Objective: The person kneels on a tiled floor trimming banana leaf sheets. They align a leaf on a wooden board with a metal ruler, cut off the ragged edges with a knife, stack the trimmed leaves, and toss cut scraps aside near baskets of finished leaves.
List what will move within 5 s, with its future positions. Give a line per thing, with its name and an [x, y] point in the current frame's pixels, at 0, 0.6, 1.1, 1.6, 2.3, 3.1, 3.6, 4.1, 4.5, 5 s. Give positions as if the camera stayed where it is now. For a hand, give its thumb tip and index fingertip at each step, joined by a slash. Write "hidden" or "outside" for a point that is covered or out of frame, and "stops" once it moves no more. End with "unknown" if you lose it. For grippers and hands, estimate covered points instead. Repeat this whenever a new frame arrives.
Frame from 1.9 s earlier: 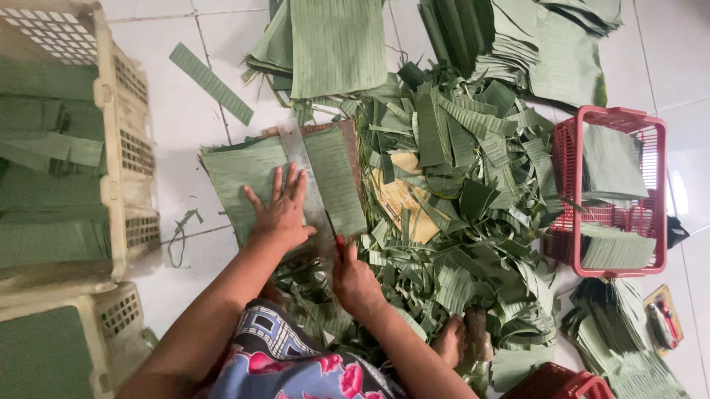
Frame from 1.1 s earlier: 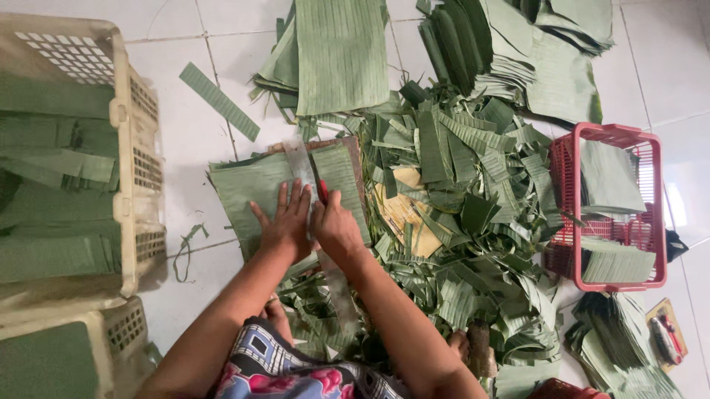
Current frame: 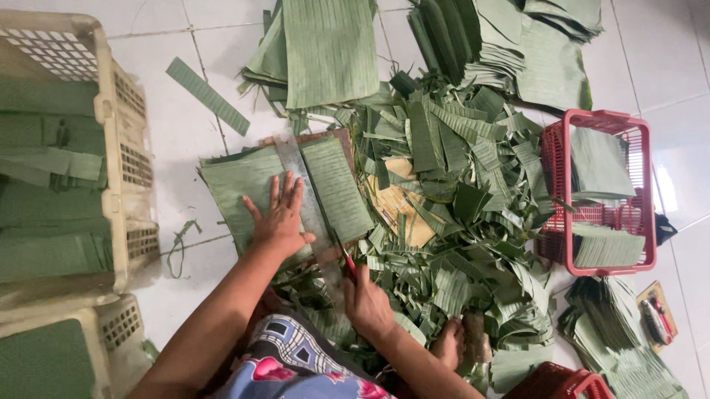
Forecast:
metal ruler: [314, 224] [314, 224] [314, 224] [314, 224] [314, 224] [314, 224] [314, 224] [314, 224] [314, 224] [327, 230]
red utility knife: [349, 265] [311, 173] [357, 294] [366, 303] stops
bundle of cut banana leaf strips: [337, 190] [337, 190] [337, 190] [333, 191] [326, 194] [350, 193] [331, 192] outside outside outside
left hand: [313, 239]/[297, 178] [312, 242]/[299, 183] [312, 240]/[297, 179] [310, 242]/[295, 181] [310, 245]/[295, 185] [318, 240]/[299, 185] [327, 178]/[319, 154] outside outside [104, 218]/outside
right hand: [347, 282]/[357, 275] [307, 186]/[320, 184] [351, 302]/[362, 294] [334, 173]/[347, 175] [323, 195]/[338, 169] [363, 199]/[372, 168] [346, 198]/[356, 147] [385, 185]/[393, 158] [400, 207]/[410, 181] [342, 268]/[363, 235]

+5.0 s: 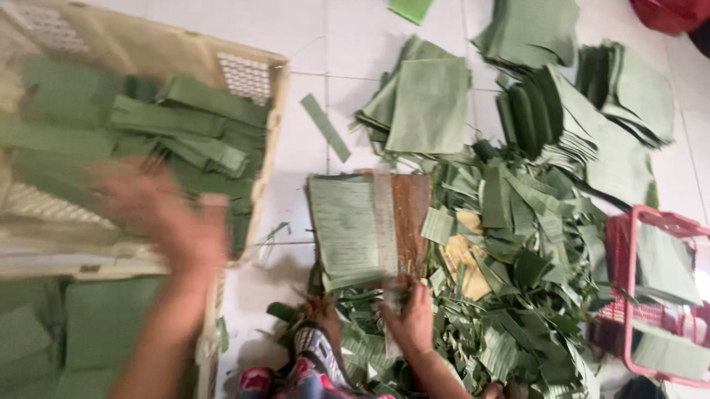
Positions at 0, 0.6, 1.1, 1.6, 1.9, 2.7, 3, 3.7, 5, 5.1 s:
metal ruler: [388, 260] [453, 238] [443, 249] [443, 249] [443, 249] [449, 243] [366, 252] [361, 256] [365, 262] [365, 262]
red utility knife: [422, 336] [422, 336] [422, 336] [422, 336] [422, 336] [422, 336] [422, 336] [422, 336] [484, 274] [477, 272]
stack of banana leaf sheets: [349, 229] [349, 226] [350, 222] [379, 214] [378, 215] [425, 215] [429, 208] stops
left hand: [215, 201]/[141, 170] [358, 240]/[352, 204] [338, 242]/[334, 205] [336, 243]/[328, 206] [336, 244]/[331, 205] [346, 250]/[355, 217] [348, 251]/[350, 208] [358, 266]/[357, 214] [354, 267]/[362, 217] [353, 267]/[353, 212]
right hand: [382, 305]/[410, 277] [432, 287]/[450, 271] [348, 247]/[361, 241] [341, 258]/[358, 235] [347, 251]/[357, 239] [437, 291]/[440, 292] [374, 314]/[375, 313] [368, 313]/[372, 309] [450, 287]/[461, 283] [444, 287]/[453, 283]

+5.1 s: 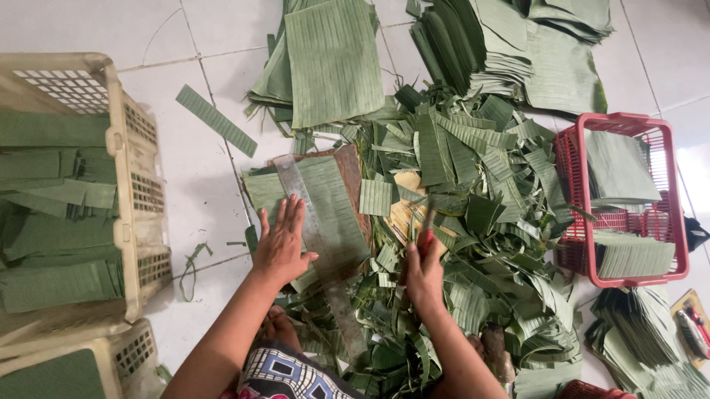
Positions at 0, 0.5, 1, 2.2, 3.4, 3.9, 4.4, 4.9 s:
red utility knife: [426, 238] [322, 207] [311, 195] [325, 212] [335, 240] [315, 203] [371, 327] [371, 327]
right hand: [412, 249]/[420, 242] [314, 225]/[318, 222] [304, 213]/[310, 207] [322, 229]/[332, 223] [333, 256]/[344, 248] [314, 220]/[327, 216] [367, 260]/[374, 256] [327, 207]/[357, 196]

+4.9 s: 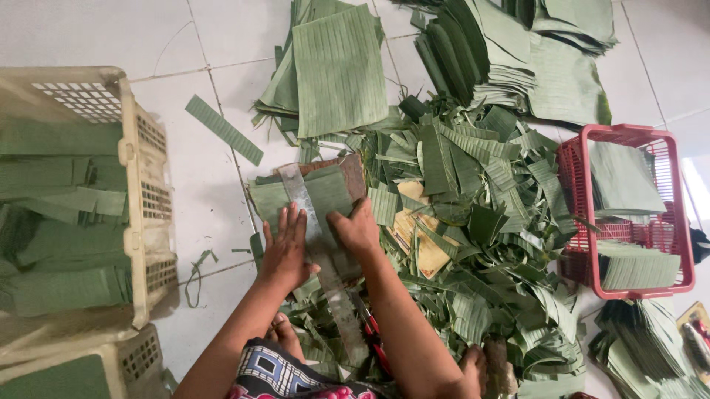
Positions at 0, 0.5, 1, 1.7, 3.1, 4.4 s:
metal ruler: [323, 260] [323, 260] [323, 260] [323, 260] [338, 251] [420, 181]
stack of banana leaf sheets: [288, 233] [288, 233] [288, 233] [288, 233] [288, 233] [302, 227]
bundle of cut banana leaf strips: [336, 219] [374, 192] [365, 225] outside hidden hidden
left hand: [318, 270]/[299, 212] [321, 270]/[302, 211] [347, 214]/[350, 203] outside [275, 242]/[276, 229] [320, 270]/[318, 248]
right hand: [330, 214]/[360, 203] [375, 207]/[394, 195] [360, 220]/[373, 191] [378, 211]/[389, 180] [343, 303]/[366, 273] [286, 224]/[277, 181]

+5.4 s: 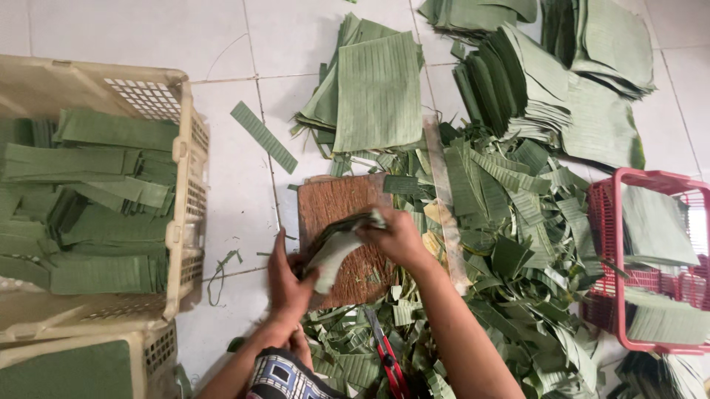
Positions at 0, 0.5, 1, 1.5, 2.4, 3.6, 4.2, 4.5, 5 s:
metal ruler: [446, 206] [446, 206] [446, 206] [446, 206] [344, 251] [339, 255] stops
red utility knife: [386, 352] [386, 352] [386, 352] [386, 352] hidden [362, 240] [349, 222] [364, 301] [362, 242]
stack of banana leaf sheets: [335, 244] [353, 238] [345, 241] [343, 243] [335, 245] stops
left hand: [320, 267]/[280, 229] [305, 224]/[314, 175] [310, 213]/[310, 189] [323, 247]/[322, 227] [333, 276]/[333, 220] [333, 279]/[325, 217] [333, 277]/[323, 218] [332, 274]/[322, 216] [333, 269]/[322, 215]
right hand: [362, 234]/[359, 220] [379, 260]/[382, 252] [352, 279]/[360, 277] [392, 277]/[395, 278] [361, 321]/[357, 322] [353, 254]/[365, 249] [338, 233]/[353, 230] [357, 318]/[369, 310] [350, 258]/[359, 255]

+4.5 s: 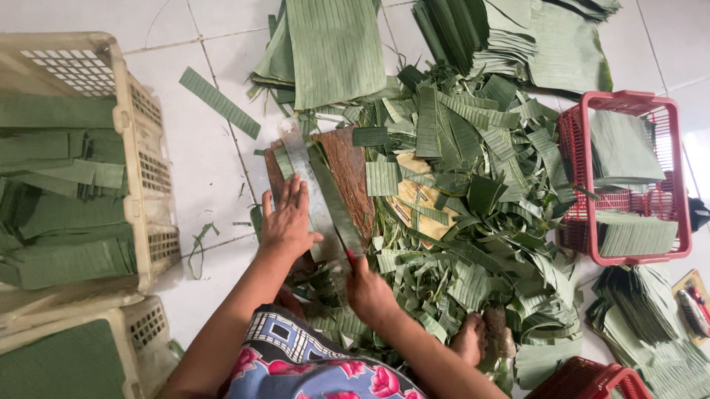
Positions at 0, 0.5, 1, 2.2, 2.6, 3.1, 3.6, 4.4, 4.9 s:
metal ruler: [317, 213] [317, 213] [317, 213] [317, 213] [317, 213] [317, 213] [317, 213] [338, 205] [379, 174]
red utility knife: [349, 255] [337, 198] [319, 173] [319, 178] [369, 255] [343, 191] [333, 210] [357, 231] [313, 152]
ragged banana leaf trimmings: [335, 197] [335, 197] [335, 197] [335, 197] [350, 194] [395, 151] stops
right hand: [349, 276]/[360, 267] [334, 220]/[343, 216] [315, 189]/[329, 188] [315, 196]/[327, 192] [363, 268]/[372, 260] [336, 210]/[344, 206] [331, 221]/[339, 214] [347, 242]/[363, 222] [336, 159]/[320, 150]

